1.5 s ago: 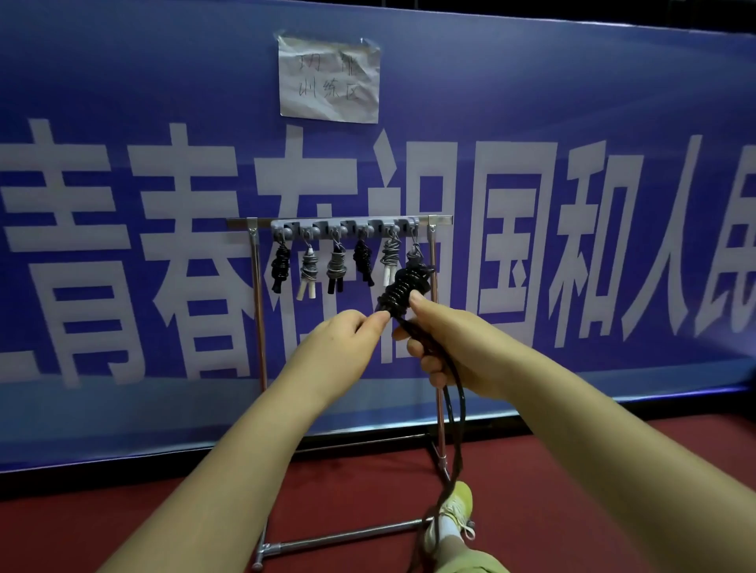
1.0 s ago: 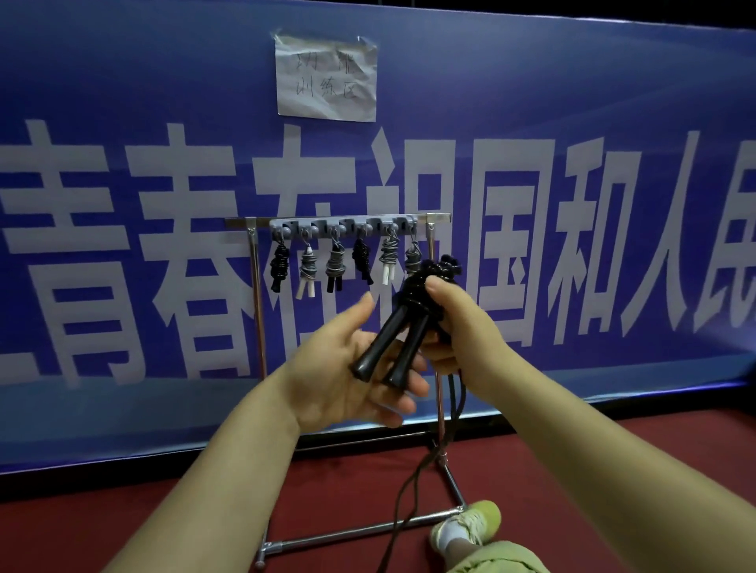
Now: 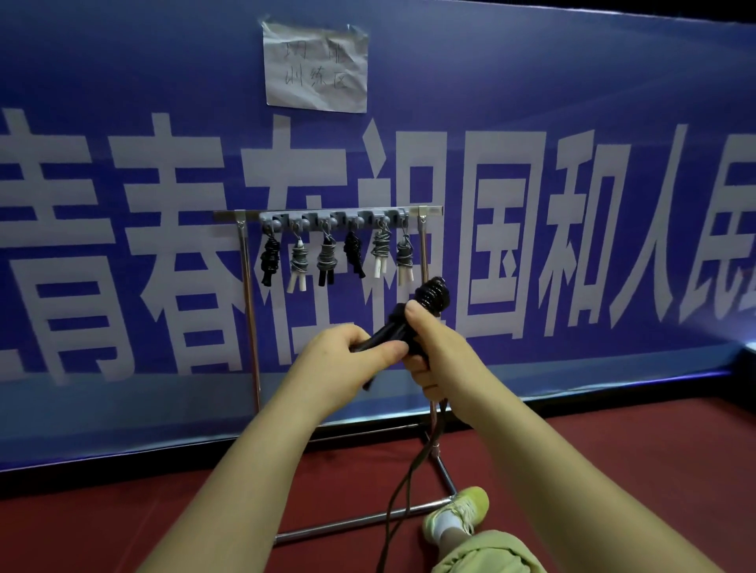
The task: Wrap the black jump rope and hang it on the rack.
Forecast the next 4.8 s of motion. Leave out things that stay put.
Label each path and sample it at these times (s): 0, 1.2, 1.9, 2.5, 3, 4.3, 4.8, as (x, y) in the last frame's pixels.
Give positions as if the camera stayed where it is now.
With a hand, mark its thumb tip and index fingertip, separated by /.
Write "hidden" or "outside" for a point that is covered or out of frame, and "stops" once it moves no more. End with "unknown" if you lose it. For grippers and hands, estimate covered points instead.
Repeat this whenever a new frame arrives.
black jump rope: (405, 323) (391, 314) (408, 329) (390, 328) (377, 341) (381, 350) (398, 365)
left hand: (401, 338)/(372, 362) (365, 323)/(364, 369) (374, 319)/(440, 382) (367, 325)/(399, 376) (356, 347)/(366, 385) (360, 344)/(360, 406) (390, 373)/(361, 392)
right hand: (400, 303)/(401, 353) (399, 310)/(395, 367) (403, 314)/(400, 348) (393, 316)/(402, 362) (388, 336)/(371, 399) (389, 351)/(395, 417) (391, 349)/(389, 413)

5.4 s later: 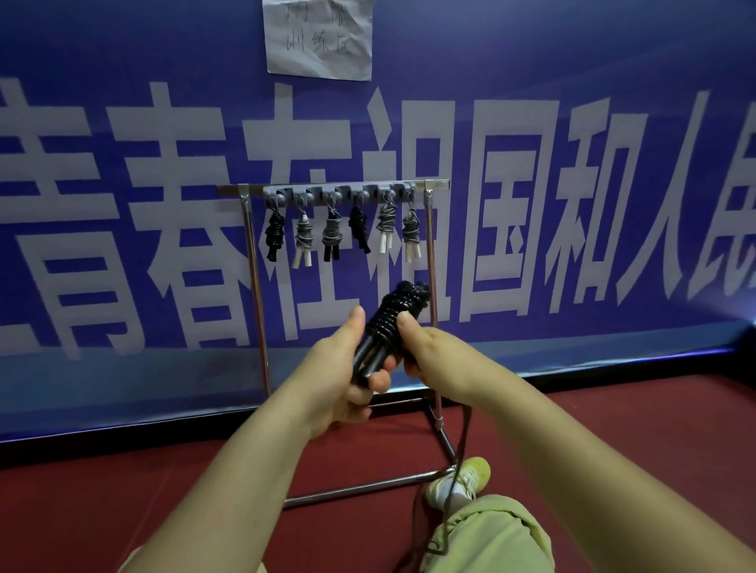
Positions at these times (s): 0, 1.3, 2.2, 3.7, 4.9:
black jump rope: (387, 327) (425, 294) (437, 306) (406, 313) (411, 317)
left hand: (363, 303)/(400, 366) (403, 285)/(438, 344) (425, 311)/(391, 313) (387, 295)/(404, 359) (399, 297)/(414, 352)
right hand: (396, 305)/(399, 363) (432, 292)/(436, 339) (436, 282)/(418, 340) (416, 313)/(433, 360) (414, 293)/(410, 354)

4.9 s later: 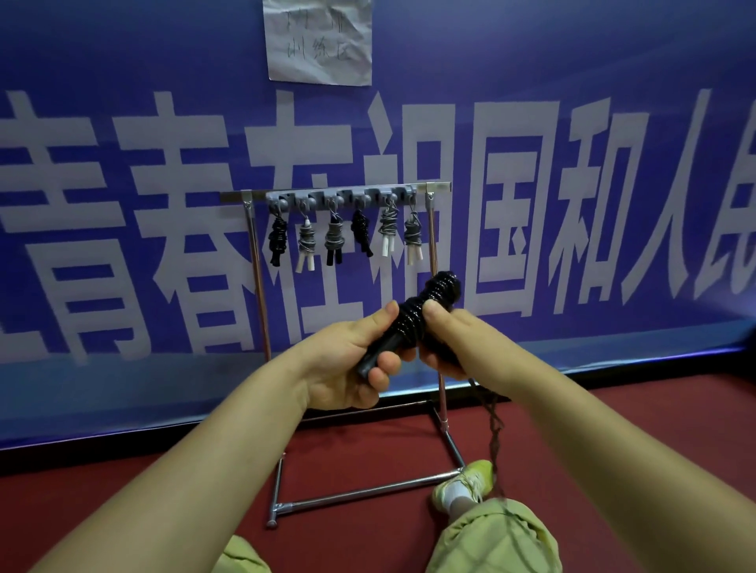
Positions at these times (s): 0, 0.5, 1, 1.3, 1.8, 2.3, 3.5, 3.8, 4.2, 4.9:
black jump rope: (412, 320) (397, 337) (431, 337) (427, 335) (395, 350) (406, 349) (383, 365) (385, 362) (399, 350) (379, 359)
left hand: (399, 300)/(416, 355) (400, 350)/(375, 365) (424, 316)/(429, 367) (417, 324)/(423, 374) (403, 372)/(368, 370) (415, 360)/(393, 355) (378, 326)/(417, 386) (389, 330)/(399, 384) (405, 349)/(390, 385) (398, 362)/(382, 329)
right hand: (415, 296)/(412, 356) (405, 333)/(411, 388) (429, 312)/(438, 364) (428, 311)/(420, 361) (407, 347)/(421, 394) (416, 325)/(415, 377) (404, 331)/(409, 377) (407, 338)/(408, 370) (394, 318)/(388, 385) (397, 321)/(399, 365)

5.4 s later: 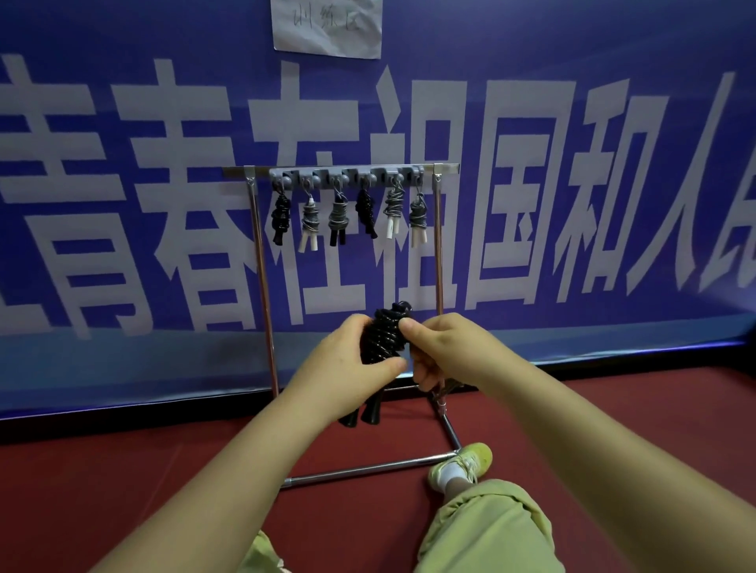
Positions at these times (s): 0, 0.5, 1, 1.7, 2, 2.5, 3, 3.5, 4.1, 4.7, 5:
black jump rope: (380, 350) (388, 357) (377, 361) (374, 356) (372, 357) (361, 367) (358, 364) (374, 374) (353, 382) (335, 381) (349, 386)
left hand: (407, 356)/(387, 324) (406, 346)/(413, 322) (402, 356)/(400, 336) (383, 344)/(384, 308) (385, 358)/(386, 323) (370, 365)/(375, 336) (389, 371)/(378, 329) (389, 365)/(376, 326) (373, 380)/(377, 358) (350, 363)/(356, 358) (367, 376)/(375, 358)
right hand: (398, 319)/(411, 361) (404, 318)/(404, 353) (401, 327)/(422, 377) (405, 312)/(398, 362) (401, 316)/(407, 376) (420, 354)/(429, 383) (404, 338)/(398, 366) (404, 334)/(401, 369) (397, 356)/(384, 378) (427, 367)/(429, 372) (410, 357)/(384, 353)

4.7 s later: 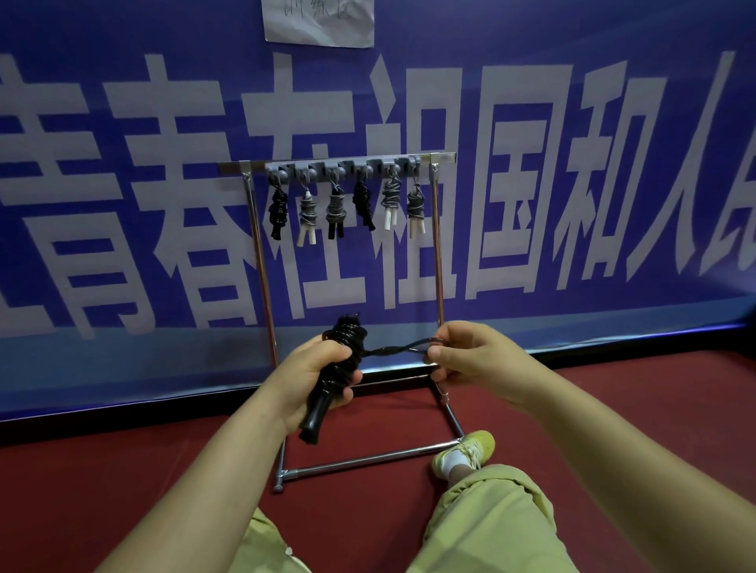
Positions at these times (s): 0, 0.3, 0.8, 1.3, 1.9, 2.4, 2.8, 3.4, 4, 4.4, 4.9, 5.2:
black jump rope: (335, 370) (348, 374) (342, 365) (354, 385) (352, 359) (350, 366) (361, 366) (370, 368) (372, 371) (354, 369) (372, 371) (379, 370)
left hand: (350, 352)/(355, 347) (367, 364)/(374, 347) (343, 318)/(377, 328) (370, 363)/(392, 341) (386, 338)/(360, 312) (368, 329)/(354, 293) (365, 327)/(364, 302) (365, 320)/(385, 295) (361, 300)/(393, 298) (350, 293)/(376, 296) (361, 298)/(385, 292) (372, 302)/(392, 290)
right hand: (425, 354)/(428, 359) (408, 343)/(382, 340) (414, 321)/(394, 312) (393, 318)/(391, 310) (382, 316)/(374, 314) (377, 316)/(372, 315) (382, 314)/(375, 314) (387, 300)/(383, 309) (378, 298)/(382, 311) (355, 300)/(368, 309) (361, 286)/(377, 305) (373, 284)/(385, 309)

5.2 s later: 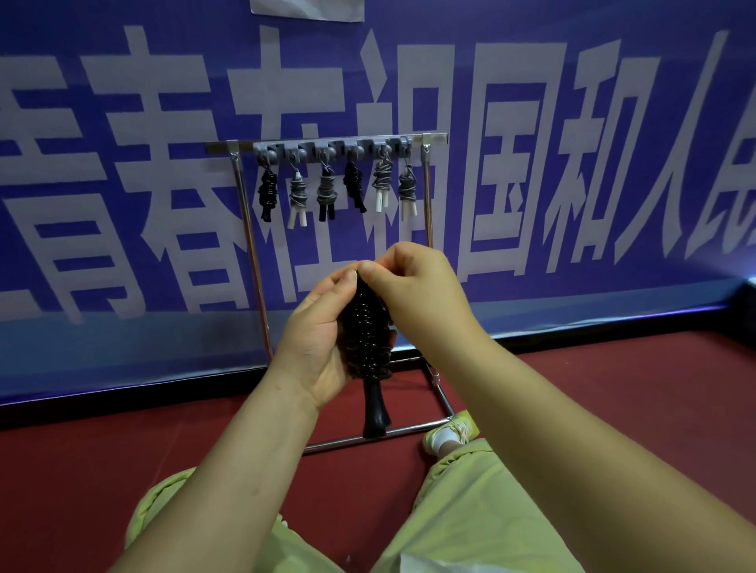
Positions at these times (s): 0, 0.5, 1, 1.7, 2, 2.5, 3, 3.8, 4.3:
black jump rope: (367, 343) (387, 339) (382, 320) (385, 329) (383, 342) (362, 360) (363, 382) (373, 368) (368, 369)
left hand: (359, 276)/(380, 265) (380, 272)/(397, 267) (372, 253)/(394, 244) (385, 258)/(394, 263) (382, 281)/(426, 305) (409, 332)/(404, 345) (409, 365)/(409, 374) (379, 292)/(423, 358) (407, 320)/(419, 375)
right hand: (360, 258)/(373, 283) (389, 276)/(391, 279) (388, 249)/(377, 256) (391, 269)/(389, 273) (390, 284)/(385, 286) (391, 280)/(391, 305) (388, 341)/(431, 337) (384, 303)/(394, 319) (375, 289)/(388, 301)

